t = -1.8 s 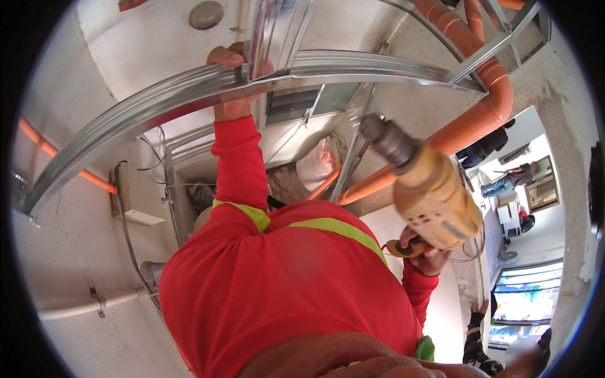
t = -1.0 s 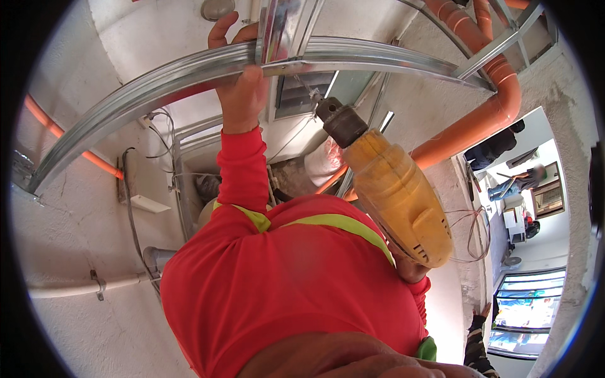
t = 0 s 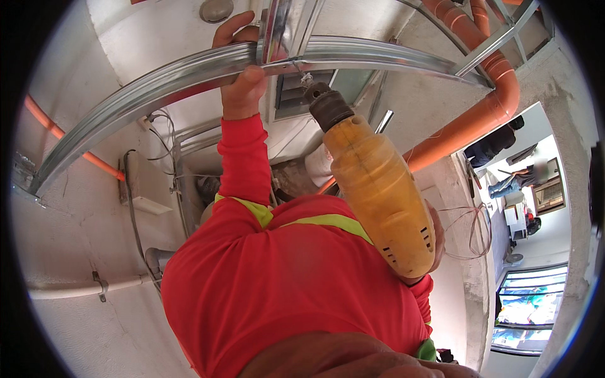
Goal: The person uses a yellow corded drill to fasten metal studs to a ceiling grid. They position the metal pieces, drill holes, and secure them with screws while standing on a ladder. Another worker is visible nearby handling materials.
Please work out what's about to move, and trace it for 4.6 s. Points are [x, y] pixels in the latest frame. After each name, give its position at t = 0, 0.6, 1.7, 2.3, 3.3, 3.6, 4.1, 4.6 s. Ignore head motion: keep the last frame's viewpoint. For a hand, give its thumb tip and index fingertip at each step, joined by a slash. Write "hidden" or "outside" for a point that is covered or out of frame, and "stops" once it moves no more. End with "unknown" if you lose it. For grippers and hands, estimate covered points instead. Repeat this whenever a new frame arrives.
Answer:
yellow corded drill: [374, 187] [364, 193] [355, 199] [348, 199] [352, 203] stops
left hand: [252, 71]/[242, 12] [249, 75]/[243, 18] [249, 84]/[249, 21] [256, 84]/[249, 25] [259, 86]/[258, 26] [256, 91]/[258, 28] [253, 91]/[255, 32] [254, 84]/[253, 32]
right hand: [388, 230]/[420, 205] [382, 233]/[412, 206] [379, 237]/[411, 212] [370, 240]/[400, 210] [378, 244]/[411, 215] [381, 244]/[413, 215] stops

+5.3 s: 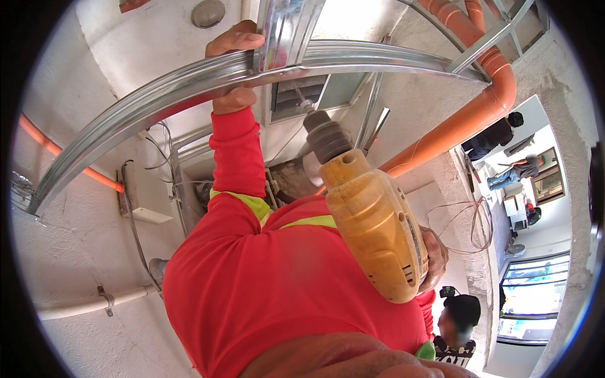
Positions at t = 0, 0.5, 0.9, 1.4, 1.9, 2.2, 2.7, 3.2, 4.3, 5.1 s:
yellow corded drill: [370, 217] [366, 208] [362, 205] [359, 209] [358, 209] stops
left hand: [246, 104]/[260, 33] [234, 99]/[239, 39] [238, 101]/[255, 34] [241, 99]/[249, 40] [240, 103]/[258, 35] [238, 105]/[258, 36] [241, 102]/[259, 38] [238, 108]/[260, 39] [239, 107]/[261, 39] [239, 101]/[248, 43]
right hand: [390, 253]/[425, 229] [390, 242]/[423, 217] [393, 235]/[420, 217] [392, 238]/[418, 223] [394, 241]/[416, 225] [395, 238]/[415, 222] [396, 237]/[417, 220] [396, 239]/[415, 220] stops

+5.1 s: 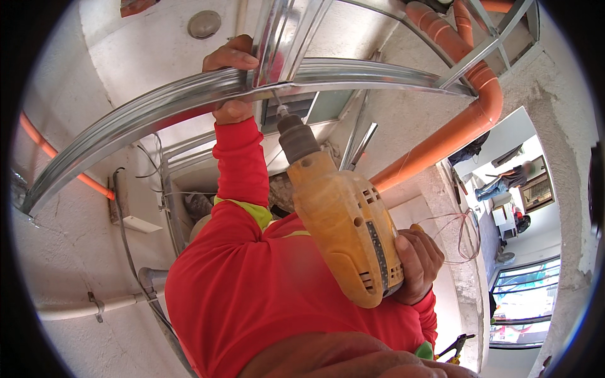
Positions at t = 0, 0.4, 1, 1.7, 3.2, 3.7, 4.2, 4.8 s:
yellow corded drill: [340, 219] [341, 219] [339, 219] [342, 218] [344, 218] [344, 218] [346, 215] [362, 222]
left hand: [232, 117]/[242, 61] [234, 119]/[249, 57] [235, 119]/[254, 56] [235, 119]/[252, 55] [234, 121]/[256, 54] [233, 126]/[255, 58] [234, 126]/[256, 57] [243, 113]/[245, 66]
right hand: [379, 251]/[393, 232] [379, 249]/[392, 231] [378, 250]/[390, 234] [379, 253]/[392, 233] [379, 251]/[394, 231] [379, 250]/[395, 229] [377, 247]/[397, 226] [389, 247]/[411, 230]

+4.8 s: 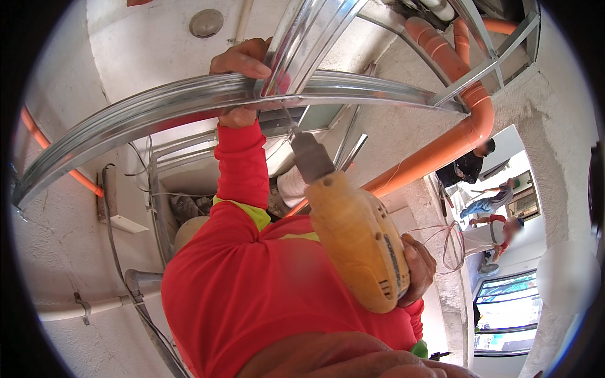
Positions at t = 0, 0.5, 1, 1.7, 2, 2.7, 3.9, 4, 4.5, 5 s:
yellow corded drill: [355, 234] [444, 195] [447, 192] [439, 191] [431, 194] [415, 200] [410, 203] [410, 203] [405, 204] [403, 214]
left hand: [245, 121]/[251, 73] [205, 96]/[192, 64] [159, 163]/[161, 51] [245, 134]/[264, 116] [303, 178]/[303, 173] [319, 180]/[315, 178] [321, 184]/[315, 181] [320, 184]/[314, 181] [319, 182]/[313, 184] [316, 186]/[310, 198]
right hand: [380, 259]/[403, 244] [439, 232]/[425, 210] [443, 221]/[430, 205] [437, 214]/[425, 200] [430, 215]/[419, 202] [423, 223]/[407, 206] [418, 225]/[401, 211] [416, 225]/[400, 210] [412, 226]/[396, 212] [409, 235]/[394, 221]

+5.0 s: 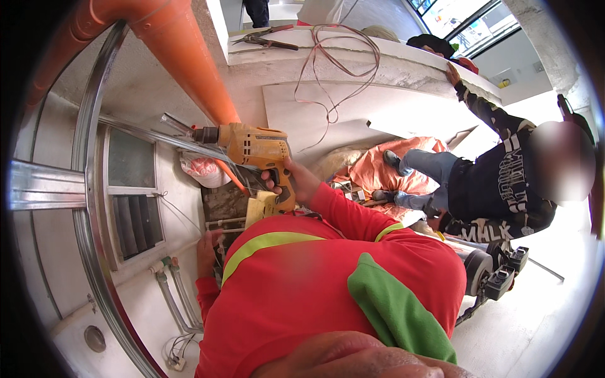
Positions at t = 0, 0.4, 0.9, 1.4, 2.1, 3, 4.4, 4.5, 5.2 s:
yellow corded drill: [257, 150] [275, 161] [310, 167] [332, 185] [346, 228] [341, 227] [330, 246] [330, 247] [317, 265]
left hand: [206, 231]/[218, 231] [233, 230]/[232, 223] [240, 209]/[241, 216] [253, 209]/[251, 205] [249, 202]/[246, 197] [245, 203]/[243, 200] [269, 181]/[268, 181] [274, 180]/[273, 180] [253, 215]/[245, 211]
right hand: [287, 155]/[262, 164] [300, 174]/[280, 174] [326, 178]/[313, 179] [341, 191]/[331, 192] [352, 223]/[347, 228] [343, 225]/[340, 229] [328, 251]/[333, 254] [327, 254]/[333, 257] [315, 269]/[321, 272]

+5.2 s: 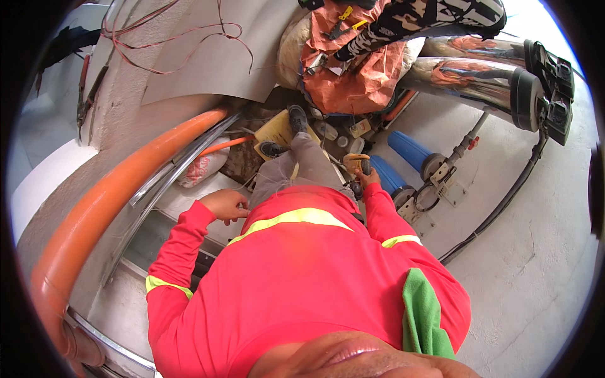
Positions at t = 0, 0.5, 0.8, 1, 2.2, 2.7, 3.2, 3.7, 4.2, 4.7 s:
yellow corded drill: [356, 164] [357, 137] [358, 132] [358, 134] [360, 136] [363, 138] [361, 127] stops
left hand: [250, 215]/[244, 213] [238, 168]/[241, 155] [249, 174]/[248, 161] [245, 171]/[242, 158] [247, 166]/[246, 153] outside outside outside [217, 195]/[201, 173] [218, 169]/[205, 147]
right hand: [356, 170]/[364, 168] [358, 142]/[367, 138] [358, 138]/[368, 134] [357, 140]/[369, 136] [358, 141]/[369, 137] [361, 144]/[371, 140] [355, 134]/[368, 130] stops

